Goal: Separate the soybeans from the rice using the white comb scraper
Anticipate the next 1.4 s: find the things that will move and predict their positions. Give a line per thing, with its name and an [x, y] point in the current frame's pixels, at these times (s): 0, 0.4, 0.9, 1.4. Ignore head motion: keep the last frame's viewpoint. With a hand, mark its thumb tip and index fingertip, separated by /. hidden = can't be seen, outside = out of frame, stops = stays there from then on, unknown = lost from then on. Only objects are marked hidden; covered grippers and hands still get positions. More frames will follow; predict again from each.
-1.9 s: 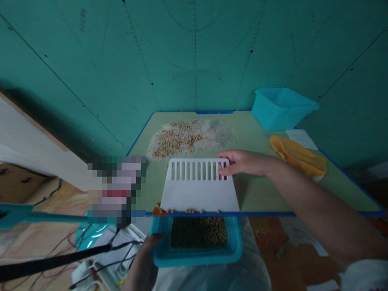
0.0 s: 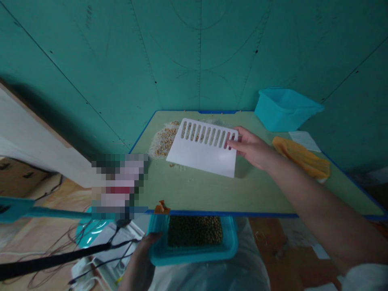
white comb scraper: [204, 148] [207, 143] [203, 143] [199, 142]
right hand: [225, 144]/[227, 138] [224, 139]/[228, 131] [221, 138]/[223, 131] [218, 137]/[219, 130]

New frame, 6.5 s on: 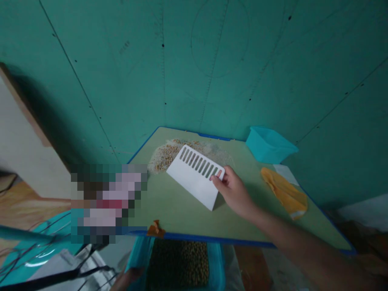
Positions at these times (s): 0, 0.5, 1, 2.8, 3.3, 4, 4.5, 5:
white comb scraper: [196, 175] [228, 161] [204, 160] [202, 171] [214, 171] [199, 193] [201, 206] [206, 218]
teal tray of beans: hidden [179, 264] [178, 265] [172, 266] [169, 263] [165, 259] [165, 264] [170, 269]
right hand: [211, 178]/[216, 179] [243, 164]/[248, 165] [222, 164]/[226, 163] [219, 172]/[223, 172] [230, 169]/[233, 167] [217, 182]/[218, 182] [221, 195]/[220, 195] [225, 204]/[224, 204]

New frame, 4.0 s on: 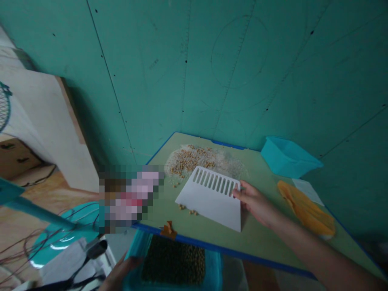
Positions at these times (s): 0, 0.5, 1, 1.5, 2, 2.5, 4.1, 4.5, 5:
white comb scraper: [212, 198] [214, 212] [218, 224] [214, 174] [205, 175] [198, 184] [198, 227] [221, 188] [171, 222]
teal tray of beans: [174, 261] [174, 266] [179, 271] [178, 274] [165, 266] [158, 264] [168, 269] [167, 270] [164, 270]
left hand: [139, 255]/[144, 237] [136, 260]/[141, 242] [141, 257]/[148, 248] [141, 258]/[150, 247] [129, 256]/[138, 249] [123, 257]/[127, 249] [125, 275]/[125, 262] [135, 259]/[141, 253] [132, 257]/[140, 251]
right hand: [230, 190]/[231, 190] [235, 203]/[234, 203] [239, 213]/[238, 214] [233, 174]/[235, 172] [221, 171]/[225, 169] [214, 179]/[217, 175] [227, 228]/[224, 228] [240, 215]/[237, 211] [192, 248]/[189, 251]

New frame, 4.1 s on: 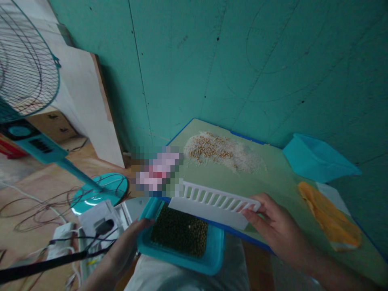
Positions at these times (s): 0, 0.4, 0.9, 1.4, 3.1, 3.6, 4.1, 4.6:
white comb scraper: [213, 205] [241, 174] [190, 195] [216, 171] [238, 145] [234, 149] [232, 154] [230, 162]
teal tray of beans: [180, 234] [180, 234] [178, 234] [179, 235] hidden hidden hidden [192, 242]
left hand: [146, 231]/[146, 221] [154, 220]/[159, 217] [153, 218]/[158, 215] [152, 220]/[154, 217] unknown
right hand: [243, 211]/[240, 210] [258, 201]/[256, 197] [209, 220]/[206, 222] [232, 192]/[229, 198] [255, 147]/[260, 144] [252, 150]/[257, 146] [250, 155]/[254, 151] [250, 163]/[253, 158]

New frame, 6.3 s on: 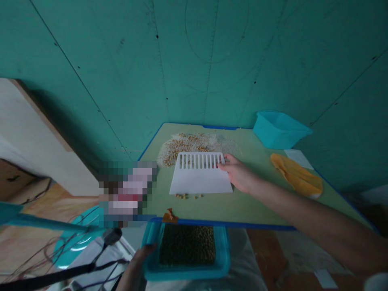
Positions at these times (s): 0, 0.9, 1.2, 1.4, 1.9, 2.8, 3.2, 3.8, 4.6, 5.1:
white comb scraper: [201, 173] [203, 180] [205, 182] [207, 185] [211, 192] [211, 193] [212, 197] [213, 202] [222, 175] [212, 151]
teal tray of beans: [186, 249] [190, 251] [193, 251] [194, 251] [195, 251] [206, 252] [200, 249] [193, 246] [192, 248] [189, 249]
left hand: [152, 242]/[158, 235] [156, 245]/[159, 237] [159, 244]/[164, 234] [158, 243]/[163, 233] [161, 243]/[165, 234] [172, 238]/[177, 232] [169, 238]/[173, 228] [162, 238]/[165, 229] [161, 240]/[165, 230] [156, 245]/[161, 233]
right hand: [216, 166]/[219, 160] [217, 168]/[219, 162] [220, 172]/[222, 165] [223, 174]/[226, 168] [230, 183]/[231, 176] [232, 187]/[232, 178] [233, 192]/[234, 182] [235, 197]/[234, 184] [242, 175]/[242, 166] [227, 152]/[229, 144]

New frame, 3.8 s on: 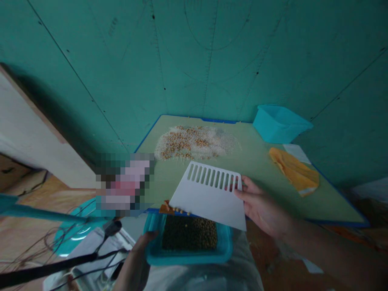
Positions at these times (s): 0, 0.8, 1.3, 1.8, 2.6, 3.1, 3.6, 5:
white comb scraper: [210, 195] [219, 169] [210, 144] [205, 148] [197, 160] [200, 172] [202, 178] [207, 191]
left hand: [159, 229]/[162, 221] [158, 231]/[162, 221] [153, 235]/[158, 224] unknown
right hand: [232, 190]/[231, 177] [240, 168]/[240, 159] [225, 145]/[228, 137] [221, 147]/[223, 140] [215, 156]/[215, 149] [218, 165]/[218, 158] [221, 172]/[221, 164] [229, 188]/[227, 177]

